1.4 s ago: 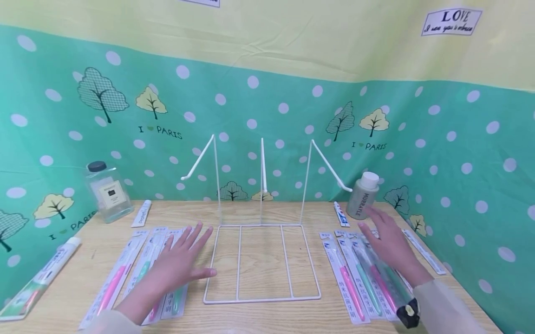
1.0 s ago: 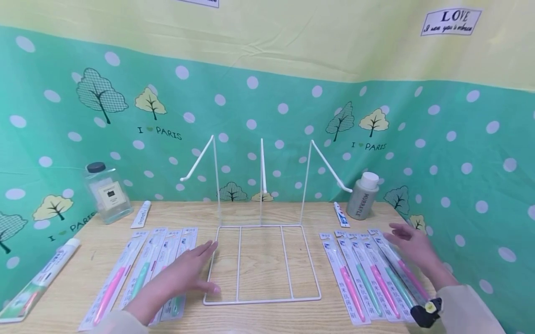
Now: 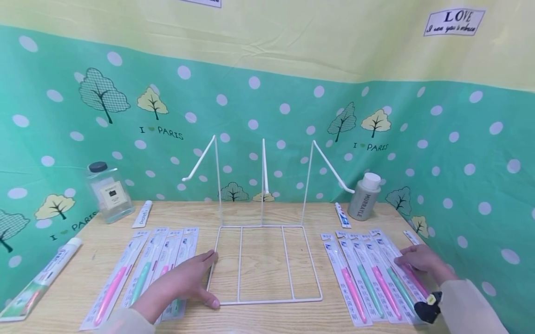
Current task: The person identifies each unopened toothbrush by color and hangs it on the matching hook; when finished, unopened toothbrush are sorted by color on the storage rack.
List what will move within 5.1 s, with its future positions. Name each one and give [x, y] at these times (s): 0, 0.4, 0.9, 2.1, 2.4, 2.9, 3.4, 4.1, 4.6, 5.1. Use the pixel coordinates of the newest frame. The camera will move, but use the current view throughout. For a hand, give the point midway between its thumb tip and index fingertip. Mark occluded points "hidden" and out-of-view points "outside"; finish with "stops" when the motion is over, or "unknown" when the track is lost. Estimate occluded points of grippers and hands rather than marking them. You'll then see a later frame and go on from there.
packaged pink toothbrush: [404, 262] [406, 259] [402, 241] [359, 232] [352, 233] [341, 228] [324, 200] [314, 184] [311, 179] [308, 175]

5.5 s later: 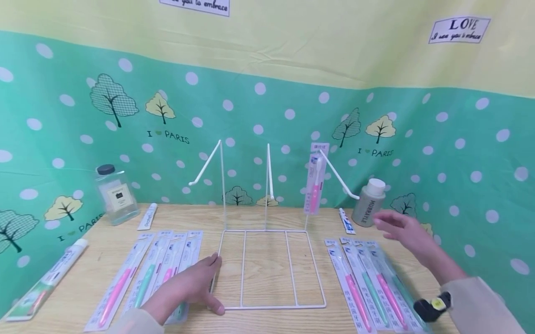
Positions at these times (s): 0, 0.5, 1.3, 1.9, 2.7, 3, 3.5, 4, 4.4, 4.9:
packaged green toothbrush: [398, 282] [398, 282] [400, 284] [412, 276] [351, 254] [322, 250] [283, 243] [274, 240] [273, 213] [268, 193]
right hand: [374, 220] [390, 268] [391, 276] [406, 268] [349, 257] [324, 256] [287, 251] [275, 239] [271, 212] [267, 191]

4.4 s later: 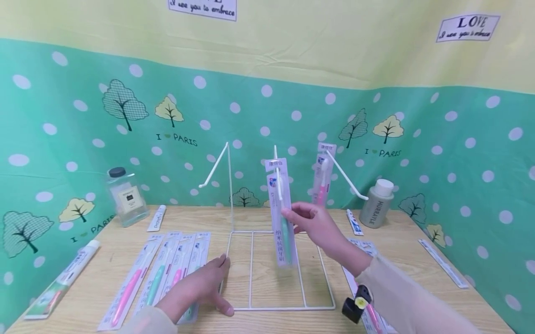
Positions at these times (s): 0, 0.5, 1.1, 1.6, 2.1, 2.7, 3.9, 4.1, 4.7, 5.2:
packaged green toothbrush: [282, 213] [276, 193] [275, 186] [270, 182] stops
right hand: [279, 212] [274, 192] [273, 185] [270, 183] [279, 187] [330, 205] [394, 275] [388, 278] stops

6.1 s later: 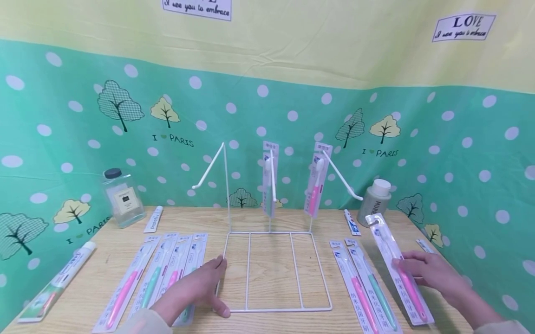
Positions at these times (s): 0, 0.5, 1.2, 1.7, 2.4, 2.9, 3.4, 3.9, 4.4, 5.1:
packaged pink toothbrush: [400, 269] [396, 250] [376, 243] [355, 239] [326, 203] [319, 190] [317, 186] stops
right hand: [398, 261] [398, 251] [380, 252] [358, 246] [327, 207] [319, 193] [318, 190] [344, 200] [378, 247] [372, 280]

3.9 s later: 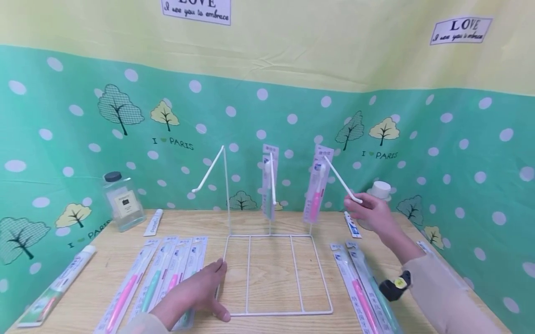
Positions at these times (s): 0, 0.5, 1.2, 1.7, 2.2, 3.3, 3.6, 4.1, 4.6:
packaged green toothbrush: [373, 286] [373, 286] [373, 286] [376, 285] [382, 284] [368, 260] [337, 263] [304, 254] [280, 251]
right hand: [344, 202] [379, 249] [373, 282] [369, 283] [376, 280] [368, 263] [344, 268] [316, 267] [291, 259]

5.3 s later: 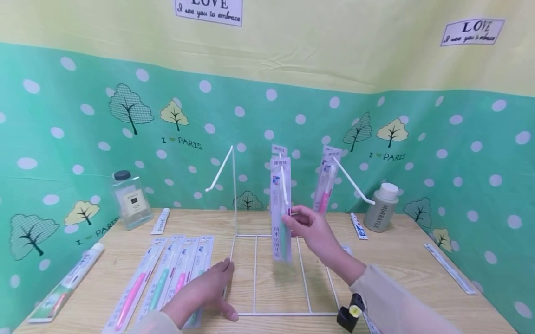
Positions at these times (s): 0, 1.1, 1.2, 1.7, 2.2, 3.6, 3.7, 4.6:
packaged green toothbrush: [282, 211] [275, 192] [275, 192] [276, 187] stops
packaged pink toothbrush: [381, 295] [381, 295] [381, 295] [381, 295] [381, 295] [366, 287] [368, 288] [384, 282]
right hand: [281, 217] [273, 196] [274, 197] [294, 204] [349, 239] [357, 283] [358, 282] [379, 271]

